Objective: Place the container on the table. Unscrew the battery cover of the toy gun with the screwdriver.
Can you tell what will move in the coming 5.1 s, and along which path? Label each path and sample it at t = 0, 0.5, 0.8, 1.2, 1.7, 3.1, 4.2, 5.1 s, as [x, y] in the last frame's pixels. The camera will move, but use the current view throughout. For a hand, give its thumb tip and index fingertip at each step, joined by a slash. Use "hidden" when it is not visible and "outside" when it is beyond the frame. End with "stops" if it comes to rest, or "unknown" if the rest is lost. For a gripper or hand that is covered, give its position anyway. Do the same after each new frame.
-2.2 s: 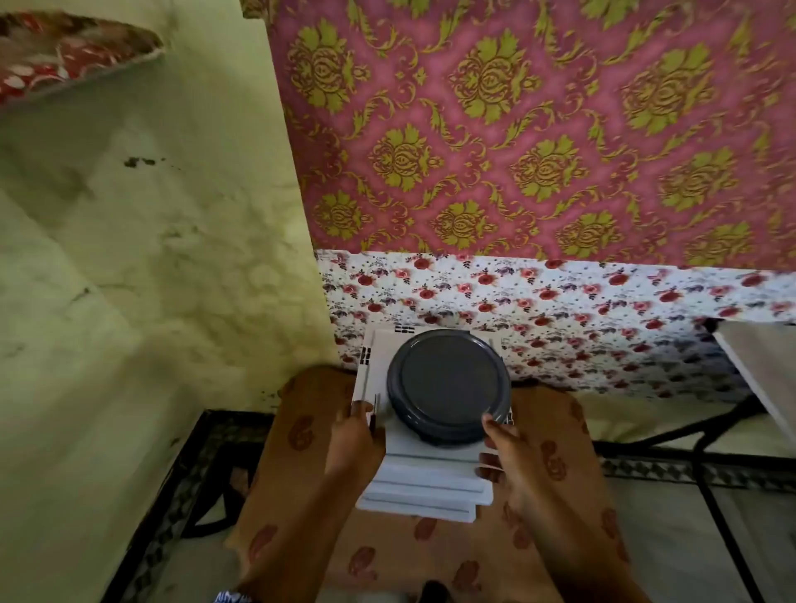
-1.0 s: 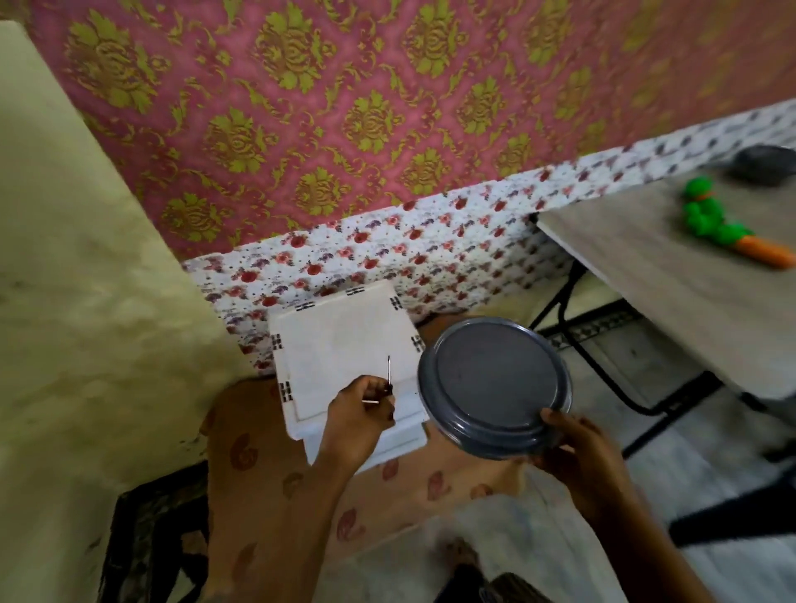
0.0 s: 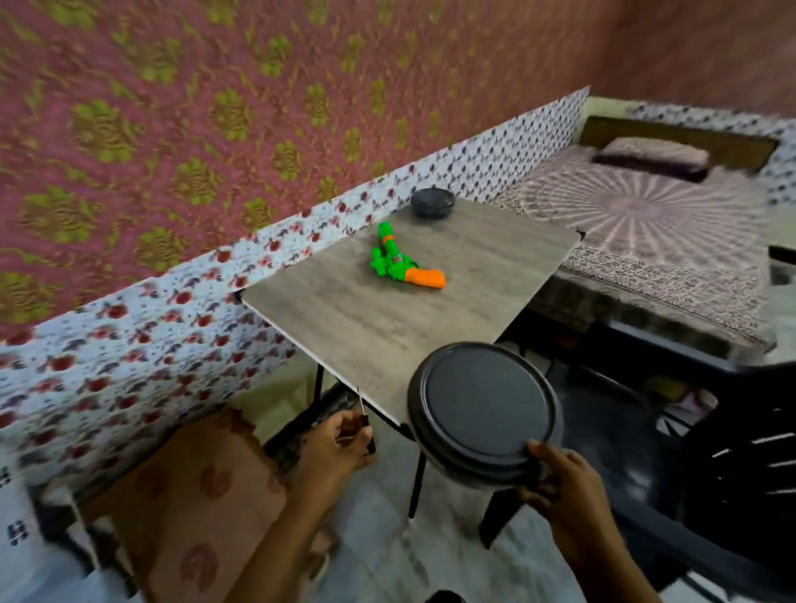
large round dark grey container: [484, 413] [470, 313] [451, 274] [427, 255] [475, 225] [479, 231] stops
small black-handled screwdriver: [364, 420] [384, 326] [378, 298] [360, 284] [425, 243] [461, 248] [432, 247] [431, 250]
left hand: [370, 426]/[371, 421] [388, 330]/[388, 325] [381, 302]/[383, 298] [365, 285]/[363, 280] [428, 248]/[430, 241] [466, 252]/[466, 250] [431, 247]/[433, 246] [420, 265]/[419, 279]
right hand: [526, 444]/[532, 454] [501, 333]/[510, 336] [480, 290]/[487, 291] [457, 256]/[457, 260] [498, 228]/[500, 229] [485, 253]/[481, 251] [430, 237]/[433, 249] [430, 241]/[433, 245]

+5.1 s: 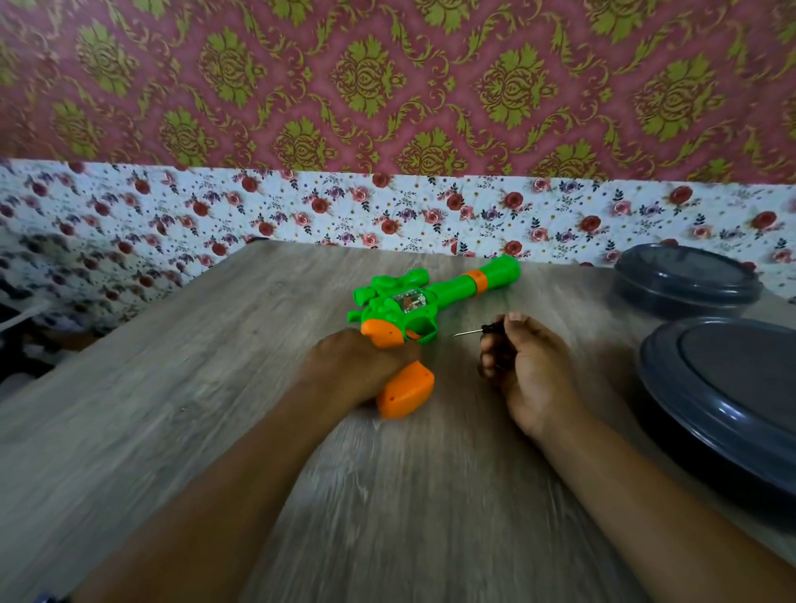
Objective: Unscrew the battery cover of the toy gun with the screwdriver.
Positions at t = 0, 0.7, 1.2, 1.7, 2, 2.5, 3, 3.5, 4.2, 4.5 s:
small black-handled screwdriver: [485, 329] [454, 317] [422, 322] [424, 325] [420, 330] [413, 336] [411, 346] [419, 340] [416, 339] [410, 338]
green and orange toy gun: [407, 311] [400, 287] [408, 287] [416, 285] [418, 283] [415, 274] [419, 282] [419, 280] [413, 280] [412, 279]
left hand: [415, 341]/[388, 366] [355, 290]/[390, 300] [338, 285]/[398, 296] [353, 288]/[419, 301] [360, 276]/[410, 298] [365, 286]/[437, 319] [360, 282]/[411, 291] [363, 285]/[412, 292] [362, 283]/[423, 298] [360, 281]/[410, 296]
right hand: [505, 311]/[493, 322] [463, 315]/[451, 311] [426, 306]/[415, 316] [425, 321]/[412, 323] [416, 313]/[418, 333] [412, 334]/[408, 341] [415, 330]/[453, 352] [400, 333]/[425, 338] [398, 335]/[422, 335] [404, 318]/[432, 325]

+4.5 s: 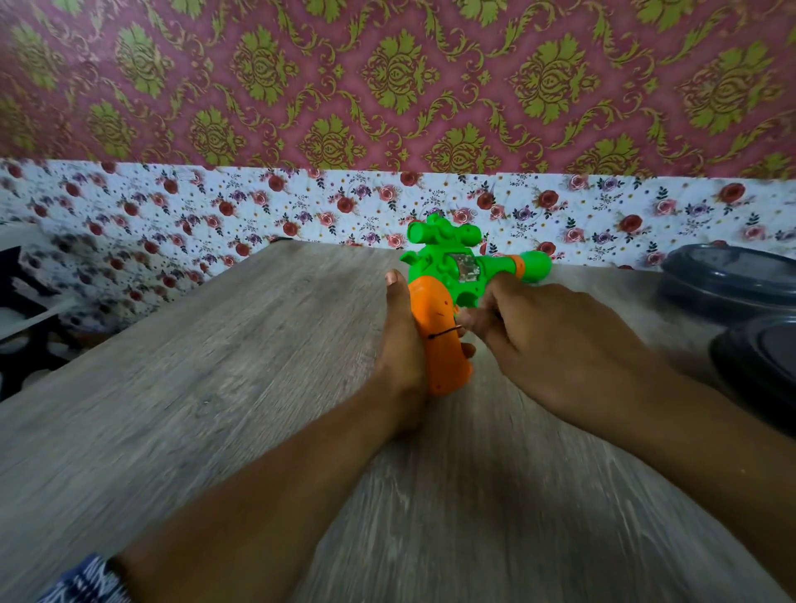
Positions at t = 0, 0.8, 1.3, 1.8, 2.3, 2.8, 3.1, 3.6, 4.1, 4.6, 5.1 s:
small black-handled screwdriver: [455, 328] [464, 333] [477, 340] [464, 327] [466, 329] [467, 324] [466, 334] [460, 329] [466, 325] [459, 332] [458, 337]
left hand: [396, 271]/[445, 291] [419, 257]/[448, 286] [403, 272]/[450, 291] [410, 277]/[484, 295] [410, 277]/[490, 299] [412, 279]/[486, 297] [413, 266]/[453, 285] [415, 274]/[482, 288] [410, 275]/[474, 291] [407, 277]/[474, 293] [410, 264]/[447, 287]
right hand: [451, 305]/[479, 316] [455, 304]/[489, 336] [464, 303]/[496, 356] [446, 295]/[479, 315] [448, 306]/[470, 311] [462, 321]/[454, 313] [453, 296]/[496, 328] [445, 303]/[454, 299] [440, 318]/[428, 291] [446, 328]/[446, 331] [449, 309]/[487, 328]

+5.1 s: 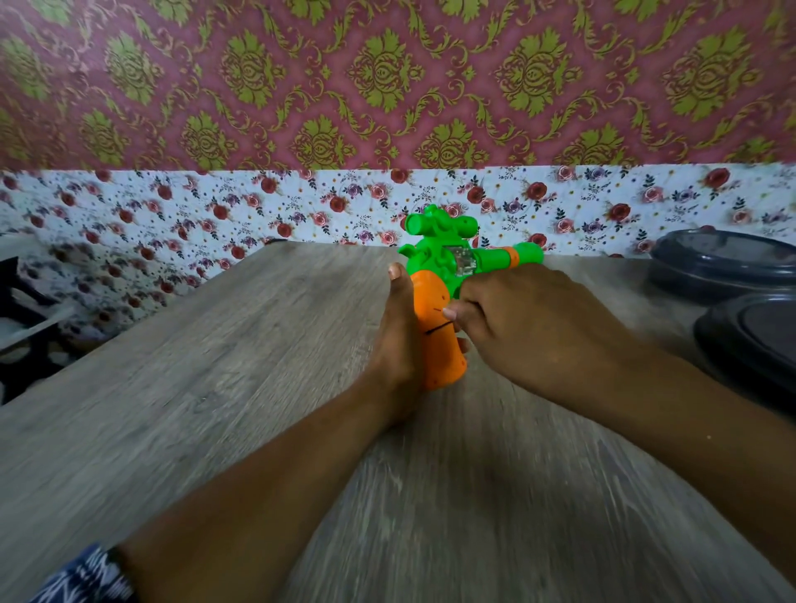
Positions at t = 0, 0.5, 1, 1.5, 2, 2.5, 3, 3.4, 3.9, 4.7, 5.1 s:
left hand: [398, 257]/[437, 279] [388, 264]/[437, 280] [391, 268]/[468, 287] [388, 265]/[440, 278] [387, 265]/[441, 277] [394, 266]/[450, 274] [388, 266]/[446, 280] [386, 264]/[441, 281] [383, 264]/[448, 279] [391, 264]/[463, 275] [386, 268]/[464, 278]
right hand: [435, 297]/[473, 314] [436, 286]/[475, 309] [467, 327]/[438, 338] [434, 295]/[469, 327] [429, 292]/[461, 306] [426, 303]/[438, 306] [428, 307]/[442, 305] [435, 297]/[460, 290] [432, 315]/[464, 326] [426, 306]/[441, 301] [435, 317]/[441, 312]

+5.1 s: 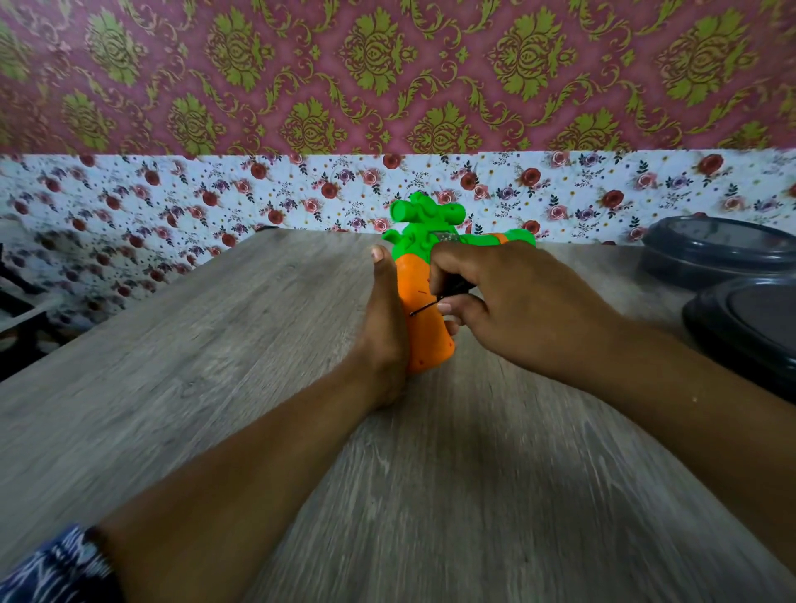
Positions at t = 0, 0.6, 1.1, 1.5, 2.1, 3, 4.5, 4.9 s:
small black-handled screwdriver: [437, 301] [453, 308] [433, 308] [443, 294] [443, 296] [451, 295] [433, 301] [431, 307]
left hand: [375, 252]/[455, 262] [384, 242]/[426, 262] [384, 250]/[445, 262] [383, 249]/[429, 260] [378, 250]/[430, 267] [382, 248]/[420, 261] [388, 253]/[459, 265] [384, 247]/[441, 254]
right hand: [423, 299]/[429, 294] [434, 306]/[451, 311] [415, 265]/[464, 298] [434, 293]/[442, 286] [424, 293]/[442, 300] [435, 294]/[441, 290] [419, 289]/[424, 288] [430, 293]/[446, 299]

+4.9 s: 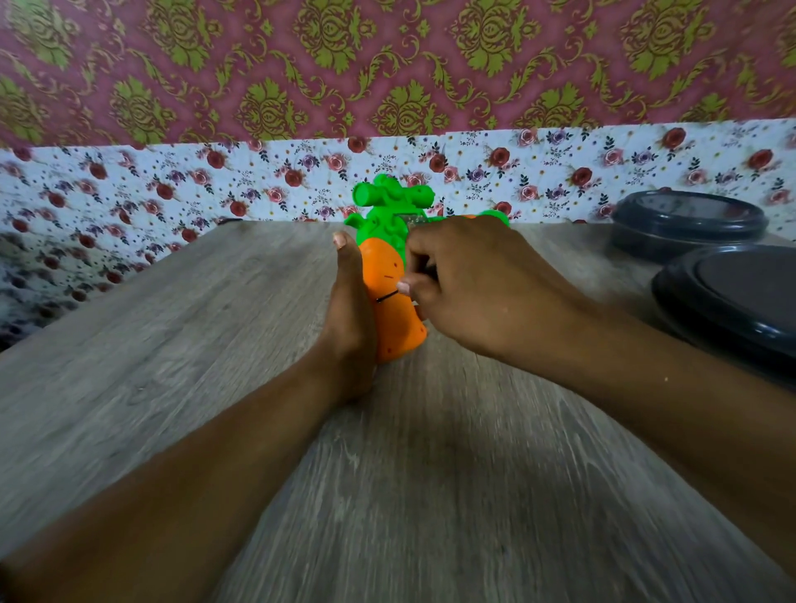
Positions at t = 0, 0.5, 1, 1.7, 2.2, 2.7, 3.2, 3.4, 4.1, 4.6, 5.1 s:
small black-handled screwdriver: [397, 291] [397, 288] [397, 290] [398, 290] [392, 292] [420, 269] [405, 284] [418, 291] [412, 299] [415, 297] [503, 346]
green and orange toy gun: [387, 235] [389, 235] [387, 236] [386, 236] [387, 236] [386, 234] [393, 233] [402, 233] [408, 231] [403, 233] [400, 235]
left hand: [345, 231]/[408, 237] [345, 232]/[424, 236] [347, 234]/[428, 245] [342, 234]/[425, 245] [340, 235]/[399, 249] [338, 237]/[415, 254] [345, 233]/[428, 260] [344, 224]/[419, 255] [358, 233]/[426, 278] [346, 229]/[423, 262] [409, 250]/[405, 251]
right hand: [395, 276]/[412, 282] [379, 255]/[418, 281] [370, 254]/[429, 281] [370, 251]/[433, 284] [407, 274]/[426, 295] [413, 260]/[412, 263] [406, 294]/[394, 277] [394, 293]/[400, 285] [386, 290]/[401, 279] [398, 290]/[401, 276] [493, 353]/[497, 359]

